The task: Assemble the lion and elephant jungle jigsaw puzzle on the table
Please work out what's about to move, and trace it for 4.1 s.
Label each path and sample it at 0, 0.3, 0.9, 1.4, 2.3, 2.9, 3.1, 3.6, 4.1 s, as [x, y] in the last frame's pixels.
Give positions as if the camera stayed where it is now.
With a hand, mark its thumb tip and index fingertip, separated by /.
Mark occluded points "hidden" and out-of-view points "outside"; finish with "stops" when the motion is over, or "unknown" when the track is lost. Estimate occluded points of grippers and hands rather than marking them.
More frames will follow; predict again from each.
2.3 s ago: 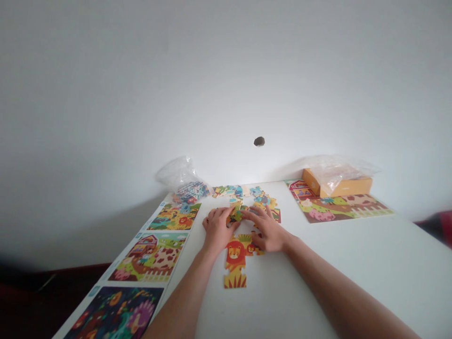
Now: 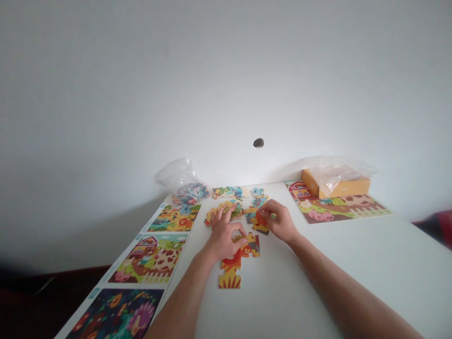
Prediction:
yellow and orange corner puzzle piece: [261, 225] [254, 247] [252, 264] [254, 268] [256, 275] stops
right hand: [263, 212]/[259, 214] [252, 232]/[249, 233] [250, 251]/[247, 245] [252, 257]/[247, 252] [253, 264]/[248, 258] [253, 264]/[251, 258] [253, 264]/[251, 258] [251, 262]/[252, 257] [251, 259]/[245, 260]

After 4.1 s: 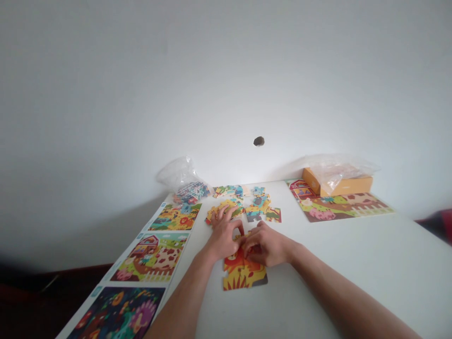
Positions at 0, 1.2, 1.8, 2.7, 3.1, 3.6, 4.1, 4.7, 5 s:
lion puzzle section: [236, 262] [236, 262] [236, 262] [239, 261] [244, 272] [244, 280] [246, 284] [246, 280] [246, 280]
yellow and orange corner puzzle piece: [257, 275] [257, 276] [257, 276] [257, 274] [263, 289] [264, 301] [267, 306] stops
left hand: [241, 238]/[241, 236] [242, 237]/[241, 235] [244, 237]/[241, 236] [244, 238]/[241, 236] [249, 244]/[245, 245] [247, 247]/[246, 248] [244, 238]/[247, 240] [239, 217]/[232, 203] [239, 214]/[235, 199]
right hand: [251, 258]/[246, 258] [249, 269]/[247, 272] [246, 258]/[241, 260] [263, 252]/[263, 256] [262, 253]/[261, 258] [258, 249]/[255, 247] [256, 244]/[255, 245] [260, 210]/[269, 197] [261, 217]/[268, 202]

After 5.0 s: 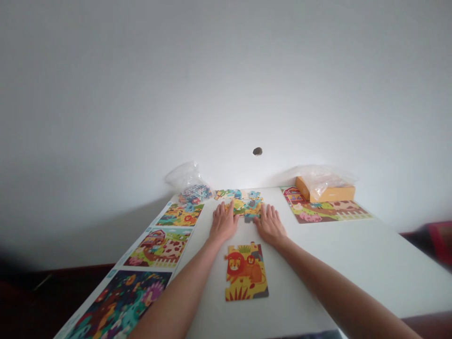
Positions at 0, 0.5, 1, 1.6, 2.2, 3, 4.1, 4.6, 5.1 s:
left hand: [237, 215]/[234, 201] [238, 212]/[237, 198] [235, 225]/[234, 202] [233, 223]/[232, 212] [236, 220]/[236, 215] [236, 222]/[234, 208] [232, 211]/[228, 196] [238, 222]/[236, 207] [219, 218]/[223, 211]
right hand: [256, 218]/[263, 206] [244, 228]/[241, 203] [253, 222]/[240, 212] [253, 218]/[247, 213] [253, 220]/[244, 215] [252, 214]/[248, 211] [246, 223]/[245, 215] [254, 212]/[256, 202] [244, 225]/[239, 217]

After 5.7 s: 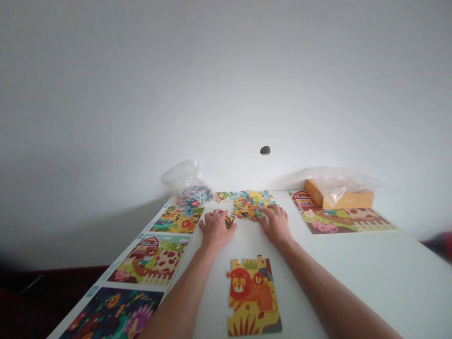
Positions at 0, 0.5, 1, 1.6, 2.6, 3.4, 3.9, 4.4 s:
yellow edge puzzle piece with tree: [229, 221] [233, 226] [247, 231] [252, 235] [256, 246] stops
left hand: [232, 222]/[229, 213] [230, 213]/[230, 208] [242, 218]/[243, 219] [246, 225]/[249, 223] [253, 260]/[252, 238] [255, 264]/[257, 238] stops
right hand: [262, 217]/[259, 210] [254, 222]/[251, 218] [250, 222]/[253, 228] [257, 225]/[256, 223] [261, 238]/[262, 236] stops

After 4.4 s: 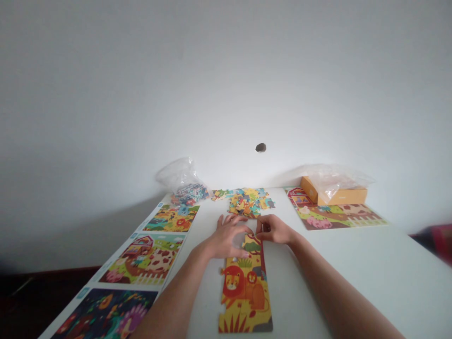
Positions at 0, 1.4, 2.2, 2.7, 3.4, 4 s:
yellow and orange corner puzzle piece: [260, 318] [260, 322] [259, 327] stops
right hand: [258, 237]/[260, 235] [258, 240]/[259, 238] [257, 242]/[258, 242] [260, 218]/[257, 216] stops

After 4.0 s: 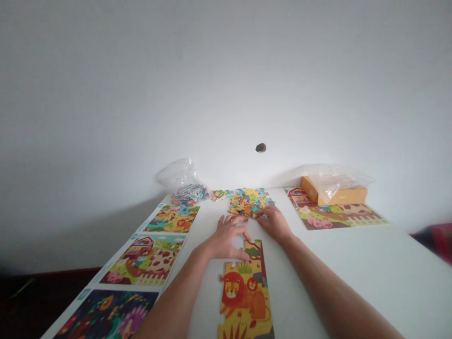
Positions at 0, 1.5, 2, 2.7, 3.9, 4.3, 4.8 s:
green foliage puzzle piece: hidden hidden hidden [257, 209] [254, 213] [251, 218] [254, 218]
teal and green puzzle piece: hidden [241, 216] [243, 217] [231, 218] hidden hidden hidden
left hand: [249, 261]/[249, 244] [226, 217]/[224, 207] [238, 227]/[240, 216] [232, 221]/[233, 213] [235, 224]/[237, 215] [237, 228]/[248, 220] [237, 230]/[246, 216]
right hand: [259, 218]/[256, 216] [270, 214]/[264, 210] [252, 228]/[248, 212] [260, 217]/[258, 210] [260, 217]/[259, 218] [261, 222]/[252, 219] [254, 223]/[254, 214]

